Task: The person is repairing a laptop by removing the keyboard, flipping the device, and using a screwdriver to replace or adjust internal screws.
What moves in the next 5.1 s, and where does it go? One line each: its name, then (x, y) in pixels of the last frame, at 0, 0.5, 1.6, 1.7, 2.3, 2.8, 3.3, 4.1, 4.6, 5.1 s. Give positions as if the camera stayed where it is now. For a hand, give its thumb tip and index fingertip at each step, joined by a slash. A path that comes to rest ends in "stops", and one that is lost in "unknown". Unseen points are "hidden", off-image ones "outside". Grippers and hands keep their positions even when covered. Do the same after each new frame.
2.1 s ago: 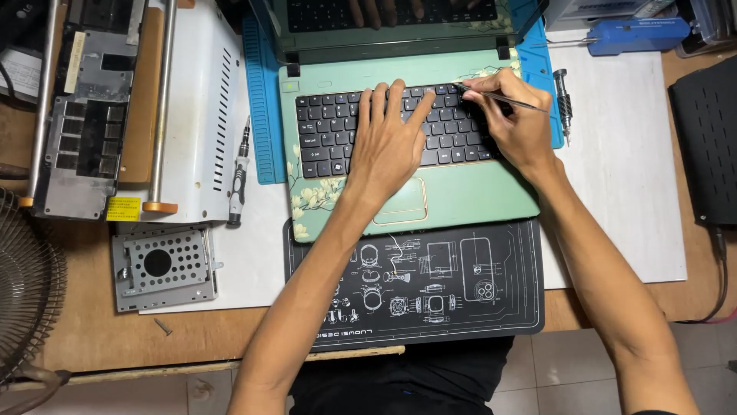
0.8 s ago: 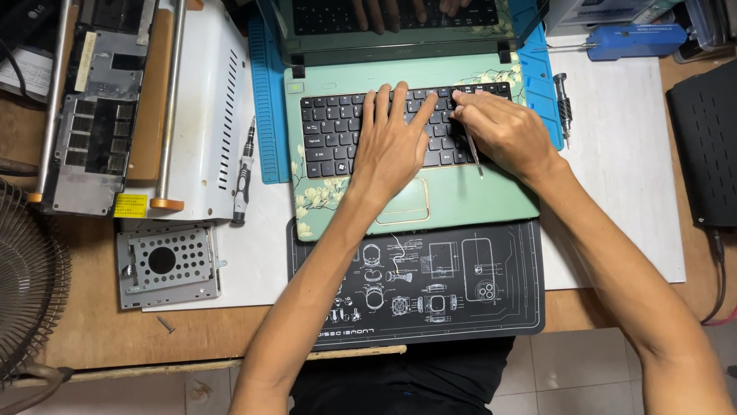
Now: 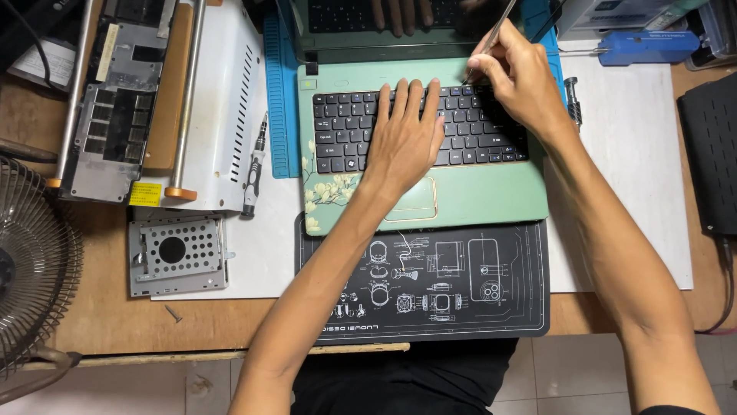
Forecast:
thin metal pry tool: (493, 37) (503, 30) (602, 96) (599, 125) stops
left hand: (442, 119)/(436, 82) (450, 100)/(436, 97) (435, 98)/(432, 90) (433, 99)/(432, 91) (394, 135)/(365, 107) (381, 146)/(357, 111) (386, 145)/(373, 108) (399, 149)/(396, 108) (400, 150)/(396, 109) (405, 153)/(397, 113)
right hand: (473, 55)/(478, 58) (481, 52)/(496, 62) (582, 118)/(593, 103) (535, 115)/(535, 99) (444, 100)/(455, 85) (443, 108)/(454, 86) (443, 129)/(458, 94) (434, 145)/(435, 103) (434, 148)/(433, 102) (430, 149)/(431, 103)

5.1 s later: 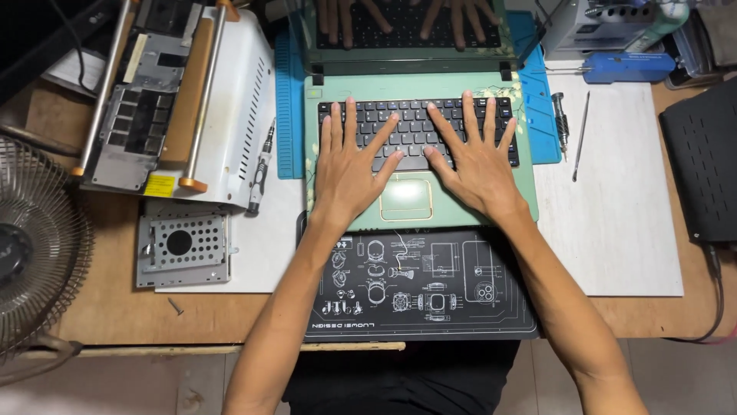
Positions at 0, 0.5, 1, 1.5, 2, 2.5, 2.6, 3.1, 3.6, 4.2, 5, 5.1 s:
green Acer laptop with black underside: (417, 138) (417, 138) (417, 138) (417, 138) (417, 130) (421, 127) (425, 124) (433, 130) (431, 132) (426, 138) (426, 147) (426, 149)
left hand: (404, 153)/(397, 117) (400, 150)/(396, 111) (400, 151)/(394, 110) (401, 151)/(396, 111) (401, 151)/(397, 109) (400, 150)/(396, 114) (400, 151)/(396, 113) (400, 154)/(380, 163) (449, 220)/(459, 214) (448, 189)/(431, 171) (429, 197)/(431, 208) (426, 198)/(431, 204)
right hand: (427, 150)/(428, 108) (446, 19)/outside outside outside outside (463, 46)/(495, 36) (460, 84)/(492, 70) (454, 158)/(484, 145) (445, 190)/(461, 167) (462, 168)/(473, 145) (495, 152)/(494, 92) (494, 150)/(494, 91)

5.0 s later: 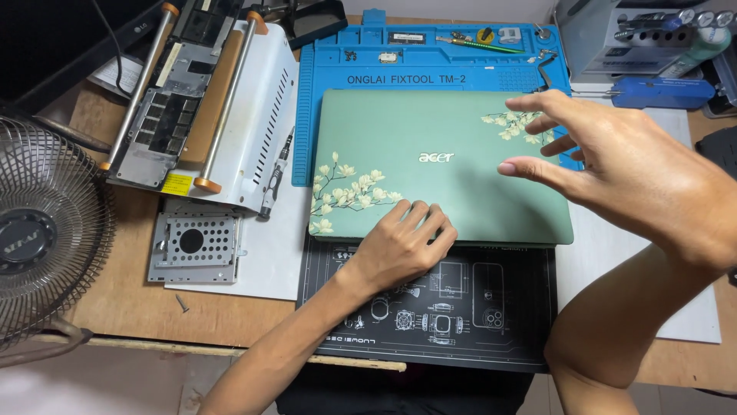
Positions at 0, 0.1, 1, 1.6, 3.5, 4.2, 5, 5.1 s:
green Acer laptop with black underside: (439, 165) (439, 167) (437, 168) (436, 167) (452, 49) (445, 51) (445, 79) (441, 95)
left hand: (435, 216)/(437, 228) (433, 217)/(437, 224) (452, 248)/(449, 207) (432, 217)/(449, 214) (325, 21)/outside (313, 6)/outside unknown
right hand: (504, 174)/(507, 112) (503, 172)/(508, 111) (503, 174)/(505, 113) (523, 156)/(527, 99) unknown

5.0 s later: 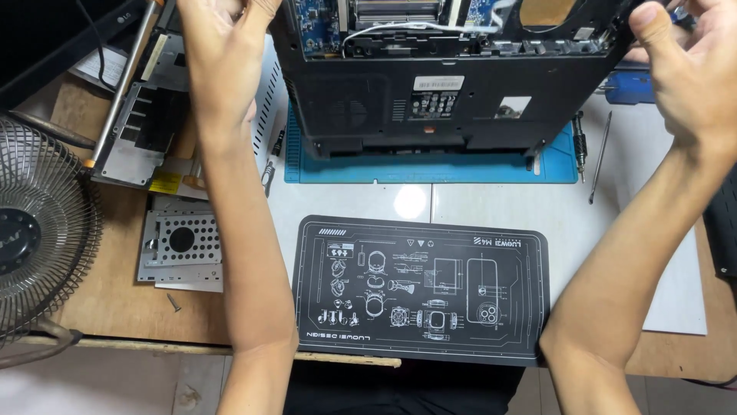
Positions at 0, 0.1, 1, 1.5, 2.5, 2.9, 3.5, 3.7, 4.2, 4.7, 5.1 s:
green Acer laptop with black underside: (440, 75) (436, 92) (433, 165) (423, 165) (424, 168) (426, 168) (420, 167) stops
RAM module with white label: (402, 32) (402, 32) (402, 32) (402, 32) (402, 32) (402, 32) (402, 32) (402, 32) (403, 33) (391, 75) (428, 52)
thin white antenna wire: (420, 25) (420, 25) (420, 25) (420, 25) (420, 25) (420, 25) (420, 25) (420, 25) (420, 25) (420, 25) (373, 94)
right hand: (639, 1)/outside (630, 7)/(630, 6) (534, 103)/(540, 89) (511, 103)/(536, 123) (514, 107)/(539, 120) (524, 81)/(541, 80) (435, 56)/(432, 56) (420, 29)/(422, 34) (392, 31)/(416, 25) (401, 72)/(405, 77) (442, 51)/(444, 58)

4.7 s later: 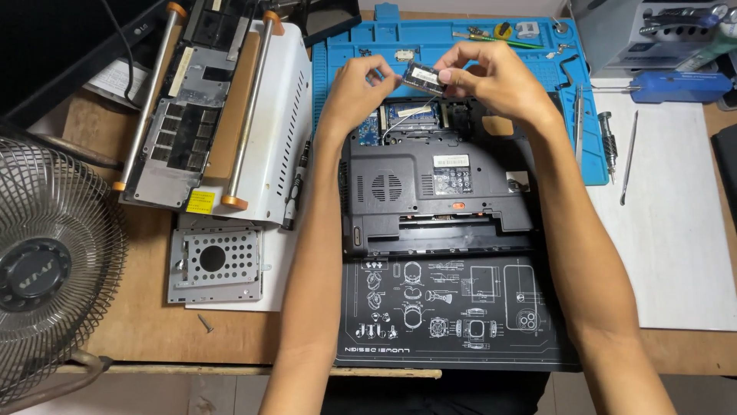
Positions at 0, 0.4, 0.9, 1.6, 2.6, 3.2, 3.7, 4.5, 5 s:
RAM module with white label: (425, 80) (464, 56) (425, 98) (418, 116) (417, 120) (415, 121) hidden hidden hidden
thin white antenna wire: (412, 114) (430, 107) (437, 120) (428, 133) (435, 143) (436, 144) (437, 152) (432, 159) (436, 158)
left hand: (401, 77)/(392, 89) (419, 124)/(409, 121) (406, 132)/(407, 122) (404, 134)/(402, 130) (398, 130)/(402, 136) (399, 132)/(402, 135) (398, 132)/(402, 138) (386, 132)/(397, 143) (391, 129)/(403, 143)
right hand: (436, 76)/(439, 81) (478, 54)/(480, 61) (435, 87)/(431, 91) (426, 103)/(422, 102) (416, 109)/(426, 108) (418, 108)/(427, 108) (419, 106)/(432, 110) (418, 110)/(431, 115) (419, 110)/(428, 109)

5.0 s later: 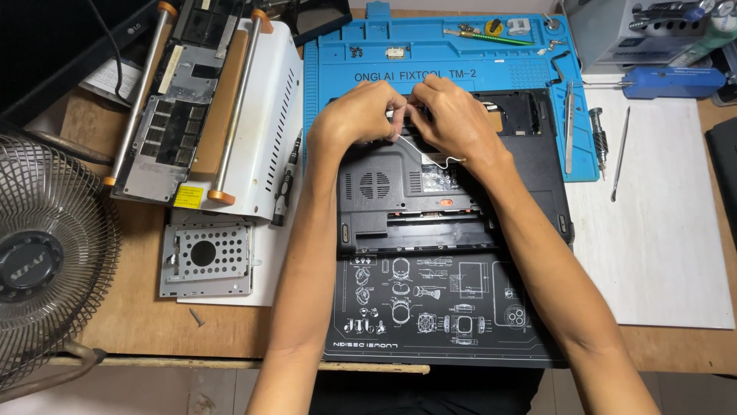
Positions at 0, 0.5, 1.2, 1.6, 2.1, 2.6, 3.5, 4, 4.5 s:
thin white antenna wire: (426, 156) (424, 149) (425, 143) (429, 129) (432, 146) (413, 112) (404, 128) stops
left hand: (381, 126)/(392, 140) (390, 131)/(392, 135) (392, 130)/(393, 132) (392, 127)/(393, 131) (374, 126)/(389, 139) (383, 108)/(392, 98) (378, 129)/(381, 103) (379, 131)/(381, 103) (388, 128)/(390, 105)
right hand: (410, 108)/(420, 107) (408, 107)/(416, 105) (418, 113)/(414, 107) (416, 112)/(419, 110) (419, 118)/(413, 111) (412, 90)/(395, 102) (413, 139)/(404, 130) (417, 138)/(405, 134) (413, 136)/(408, 135)

